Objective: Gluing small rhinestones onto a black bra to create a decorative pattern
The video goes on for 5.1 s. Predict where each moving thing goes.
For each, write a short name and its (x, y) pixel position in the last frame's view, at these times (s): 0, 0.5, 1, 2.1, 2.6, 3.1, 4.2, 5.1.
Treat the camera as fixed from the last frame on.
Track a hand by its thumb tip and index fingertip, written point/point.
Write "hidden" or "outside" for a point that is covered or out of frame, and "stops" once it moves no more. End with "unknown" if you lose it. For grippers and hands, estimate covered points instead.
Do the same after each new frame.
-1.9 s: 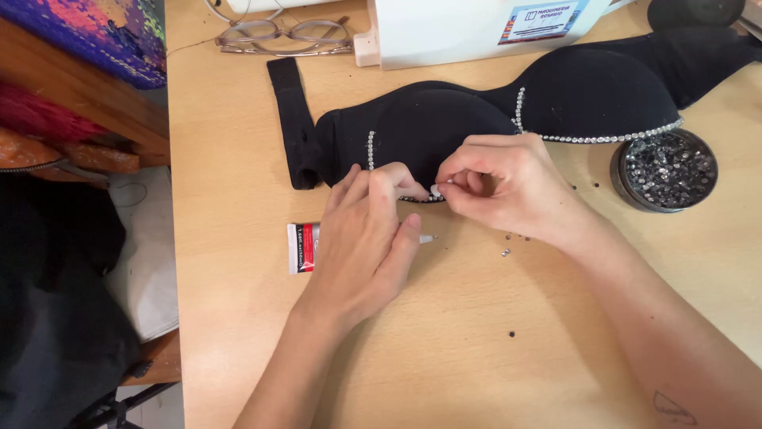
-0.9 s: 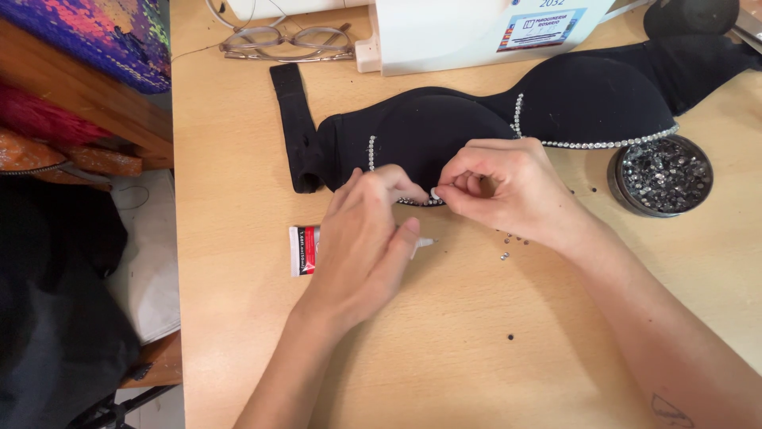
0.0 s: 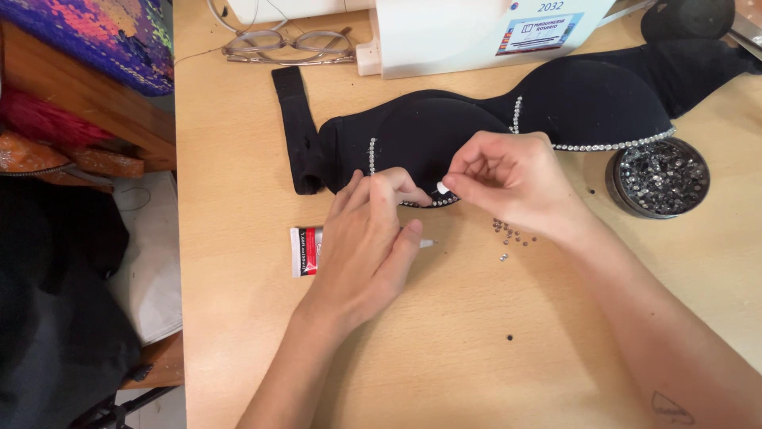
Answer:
white glue cap with pin: (443, 187) (460, 140) (441, 164) (427, 173) (441, 158) (456, 142) (466, 240) (456, 238)
left hand: (408, 226)/(405, 207) (406, 217)/(398, 187) (390, 216)/(387, 182) (385, 218)/(385, 182) (385, 220)/(390, 186) (392, 225)/(393, 186) (395, 198)/(382, 180) (373, 194)/(391, 183)
right hand: (443, 181)/(451, 181) (474, 136)/(475, 134) (447, 168)/(450, 155) (437, 177)/(433, 164) (448, 164)/(449, 151) (465, 147)/(464, 134) (475, 249)/(471, 240) (471, 242)/(464, 241)

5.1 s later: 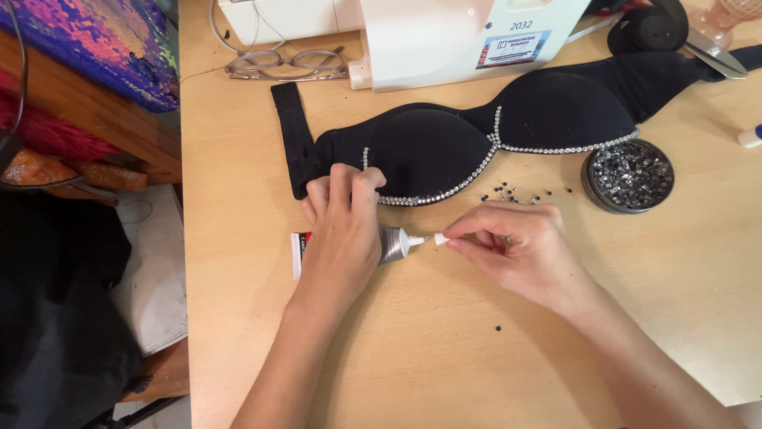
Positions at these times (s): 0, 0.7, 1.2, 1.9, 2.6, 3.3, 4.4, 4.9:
white glue cap with pin: (442, 238) (440, 238) (439, 238) (437, 239) (437, 240) (439, 237) (446, 230) (467, 216)
silver and red glue tube: (351, 250) (352, 249) (353, 249) (351, 249) (352, 249) (352, 249) (353, 250) (370, 254)
left hand: (363, 200)/(380, 189) (356, 219)/(383, 187) (353, 221)/(383, 183) (353, 222)/(383, 183) (352, 224)/(382, 184) (352, 225)/(379, 184) (378, 201)/(376, 187) (372, 196)/(371, 188)
right hand: (456, 241)/(449, 240) (457, 240)/(450, 238) (455, 238)/(447, 239) (456, 238)/(446, 239) (455, 239)/(448, 240) (455, 238)/(448, 238) (459, 232)/(455, 231) (473, 225)/(473, 210)

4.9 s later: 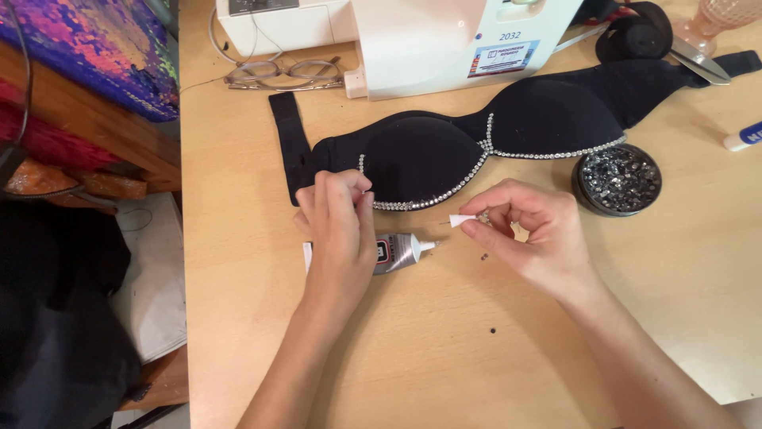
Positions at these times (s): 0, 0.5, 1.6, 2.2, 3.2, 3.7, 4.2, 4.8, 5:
white glue cap with pin: (460, 219) (476, 221) (499, 218) (495, 220) (498, 212) (463, 228) (461, 230) stops
left hand: (367, 201)/(366, 193) (382, 198)/(373, 203) (362, 220)/(367, 222) (388, 224)/(372, 232) (392, 235)/(407, 208) (445, 245)/(425, 216) (442, 243)/(424, 215) (437, 247)/(417, 217) (436, 246)/(416, 213)
right hand: (465, 228)/(464, 214) (482, 220)/(479, 212) (512, 223)/(503, 213) (510, 224)/(502, 218) (505, 216)/(501, 207) (468, 234)/(466, 218) (465, 235)/(465, 223) stops

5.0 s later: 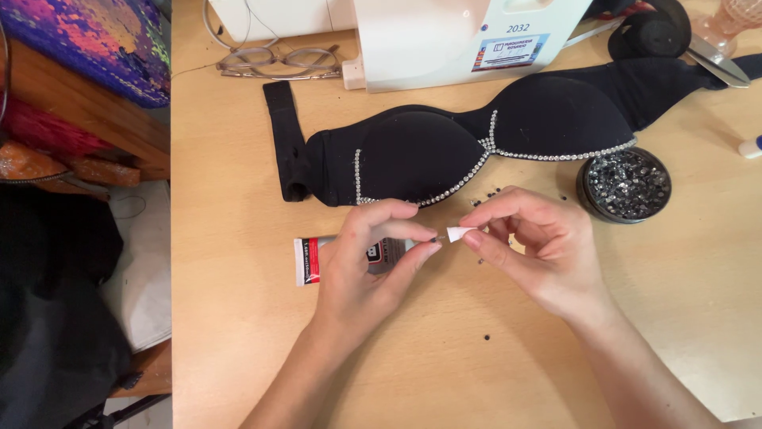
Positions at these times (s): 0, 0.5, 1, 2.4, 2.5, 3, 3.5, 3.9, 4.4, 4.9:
white glue cap with pin: (458, 234) (454, 237) (451, 238) (451, 235) (451, 235) (459, 232) (456, 233) (476, 216) (450, 240) (452, 243)
small rhinestone: (436, 240) (437, 243) (436, 244) (434, 240) (434, 241) (434, 240) (434, 239) (400, 205) stops
left hand: (434, 246)/(414, 211) (441, 247)/(420, 200) (442, 249)/(409, 197) (441, 245)/(414, 196) (441, 246)/(414, 195) (437, 244)/(413, 194) (439, 246)/(408, 193) (399, 210)/(375, 167) (398, 205)/(358, 154) (396, 208)/(351, 149)
right hand: (461, 239)/(462, 225) (468, 227)/(459, 229) (464, 232)/(463, 238) (463, 240)/(461, 227) (462, 240)/(460, 227) (468, 240)/(470, 225) (466, 242)/(466, 225) (477, 220)/(486, 212) (456, 235)/(448, 235) (454, 238)/(449, 237)

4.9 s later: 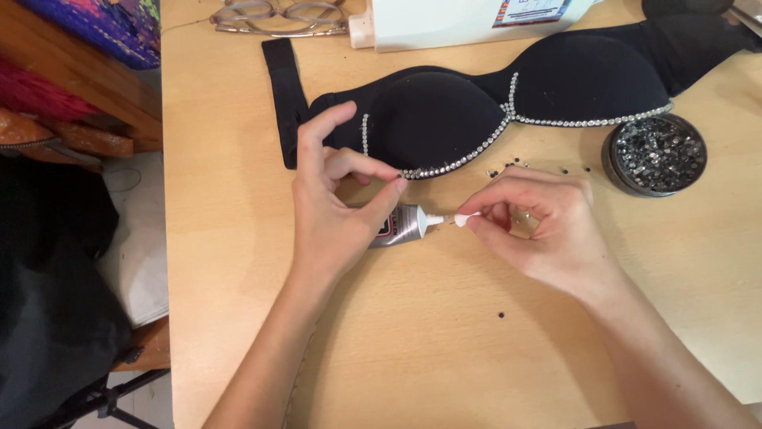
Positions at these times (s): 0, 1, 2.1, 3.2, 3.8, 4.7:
white glue cap with pin: (463, 219) (447, 213) (446, 212) (445, 212) (452, 208) (468, 195)
silver and red glue tube: (364, 228) (346, 224) (349, 230) stops
left hand: (403, 180)/(354, 114) (394, 183)/(338, 105) (398, 175)/(344, 106) (399, 179)/(346, 113) (399, 177)/(351, 117) (401, 177)/(354, 119)
right hand: (466, 214)/(461, 212) (449, 215)/(453, 216) (453, 212)/(455, 212) (453, 213)/(456, 210) (460, 210)/(462, 203) (476, 198)/(478, 186)

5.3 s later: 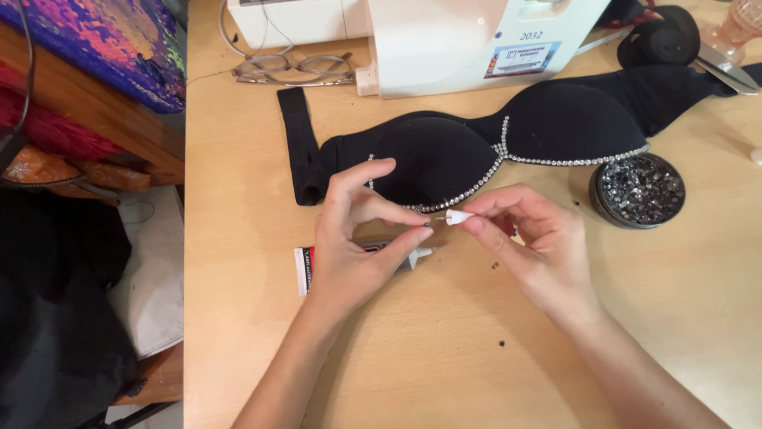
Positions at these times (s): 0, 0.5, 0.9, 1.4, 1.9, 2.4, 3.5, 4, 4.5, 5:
white glue cap with pin: (457, 217) (450, 225) stops
left hand: (430, 226)/(391, 168) (435, 228)/(390, 165) (435, 228)/(393, 166) (435, 230)/(401, 166) (435, 230)/(402, 164) (433, 230)/(409, 164) (442, 239)/(413, 160) (436, 234)/(411, 161) stops
right hand: (468, 223)/(473, 212) (462, 224)/(460, 222) (460, 228)/(461, 222) (459, 234)/(465, 223) (457, 234)/(461, 222) (453, 241)/(461, 235) (459, 237)/(465, 234) (452, 238)/(457, 237) (452, 233)/(460, 232) (456, 232)/(459, 229)

